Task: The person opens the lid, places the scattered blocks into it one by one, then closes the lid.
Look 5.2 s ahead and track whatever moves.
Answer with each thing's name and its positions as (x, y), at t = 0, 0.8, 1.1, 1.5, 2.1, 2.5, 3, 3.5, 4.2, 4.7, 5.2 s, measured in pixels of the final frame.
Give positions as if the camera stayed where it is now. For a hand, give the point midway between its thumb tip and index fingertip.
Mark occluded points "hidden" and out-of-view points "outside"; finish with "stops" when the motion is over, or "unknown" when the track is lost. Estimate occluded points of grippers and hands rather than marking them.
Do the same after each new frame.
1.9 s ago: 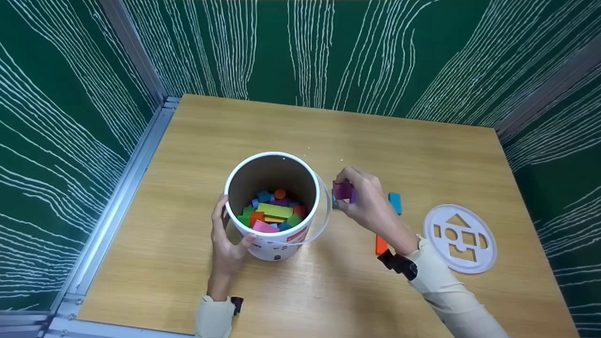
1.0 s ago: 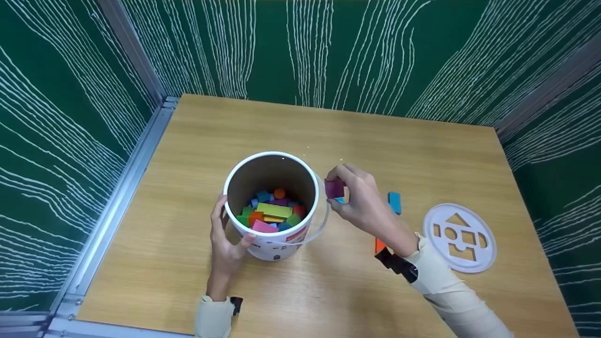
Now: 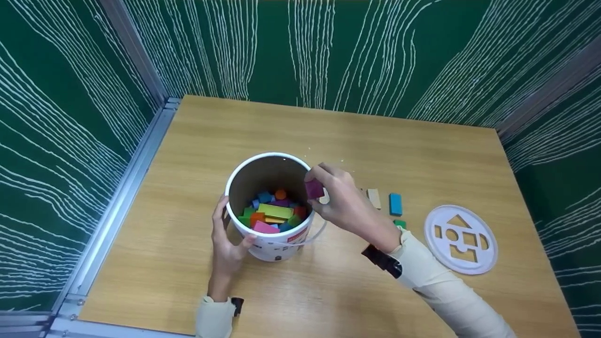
magenta cube block: (315, 190) (298, 191) (295, 193) (292, 193) (252, 205) stops
right hand: (318, 193) (305, 197) (301, 196) (299, 193) (300, 197) (309, 198) (323, 200) (340, 203) (366, 216) (378, 228) (387, 238)

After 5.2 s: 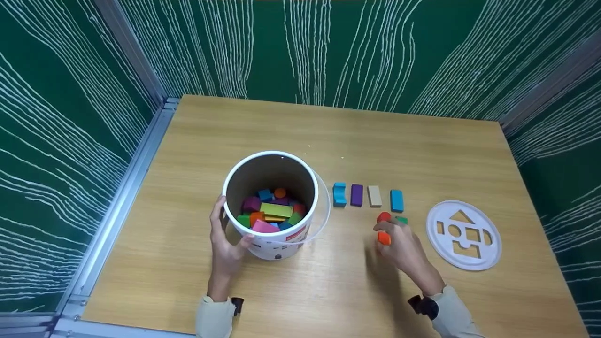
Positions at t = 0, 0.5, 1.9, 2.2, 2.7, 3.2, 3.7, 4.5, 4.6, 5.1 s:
orange triangular block: (383, 239) (383, 239) (377, 243) (377, 243) (376, 242) (370, 237) (364, 228) (349, 210) (347, 207) (328, 194)
right hand: (388, 235) (395, 239) (387, 241) (387, 240) (385, 240) (379, 234) (375, 225) (363, 206) (362, 204) (347, 192)

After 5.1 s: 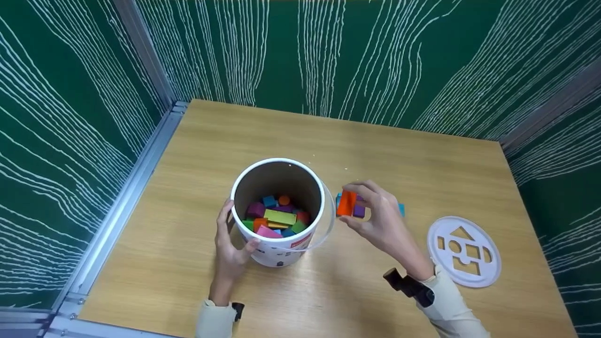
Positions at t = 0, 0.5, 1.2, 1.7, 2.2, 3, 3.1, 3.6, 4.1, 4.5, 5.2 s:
orange triangular block: (347, 204) (332, 193) (309, 194) (299, 197) (294, 198) (292, 199) (291, 199) (288, 205) stops
right hand: (352, 202) (338, 193) (314, 196) (305, 200) (300, 201) (297, 201) (297, 201) (297, 203) (300, 202) (313, 198) (335, 195)

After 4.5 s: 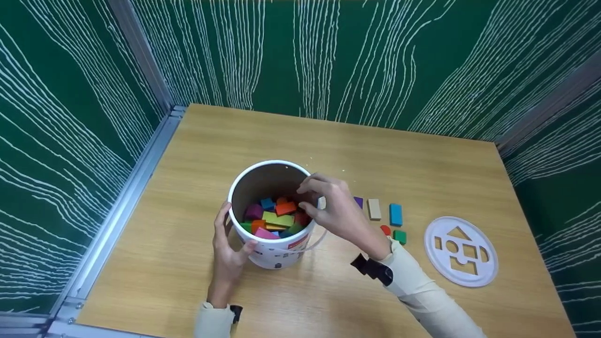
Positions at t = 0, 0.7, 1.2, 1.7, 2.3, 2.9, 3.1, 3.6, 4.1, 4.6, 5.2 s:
right hand: (309, 199) (331, 195) (344, 194) (347, 197) (348, 204) (347, 208) (346, 211) (347, 213) (343, 215) (343, 214) (352, 212)

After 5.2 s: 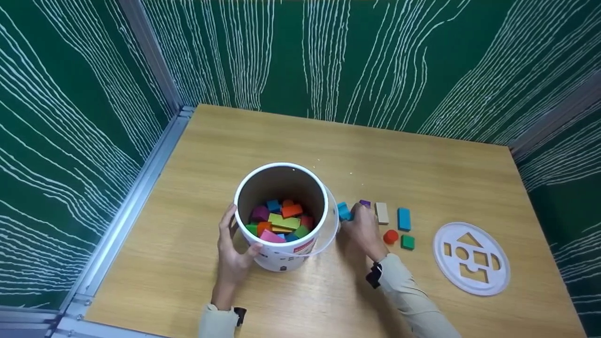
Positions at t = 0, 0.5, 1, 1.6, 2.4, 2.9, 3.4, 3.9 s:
blue arch block: (344, 211) (346, 213) (348, 213) (352, 209) (358, 204) (356, 199) (356, 196) (355, 194)
right hand: (359, 215) (361, 213) (362, 212) (365, 209) (370, 202) (371, 198) stops

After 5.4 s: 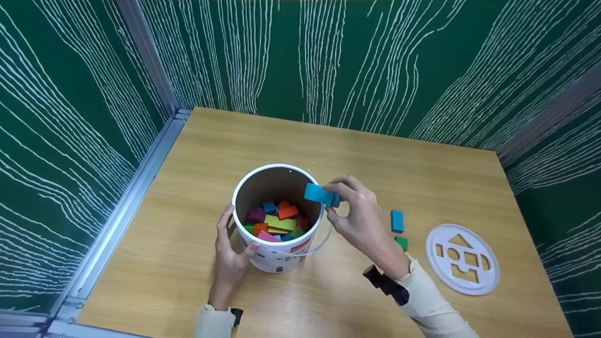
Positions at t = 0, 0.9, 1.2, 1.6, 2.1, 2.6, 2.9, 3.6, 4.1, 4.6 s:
blue arch block: (321, 195) (301, 205) (297, 208) (292, 212) (286, 223) (280, 226) stops
right hand: (335, 198) (312, 208) (307, 210) (302, 215) (299, 217) (300, 214) (306, 211) (331, 208) (352, 211) (368, 216)

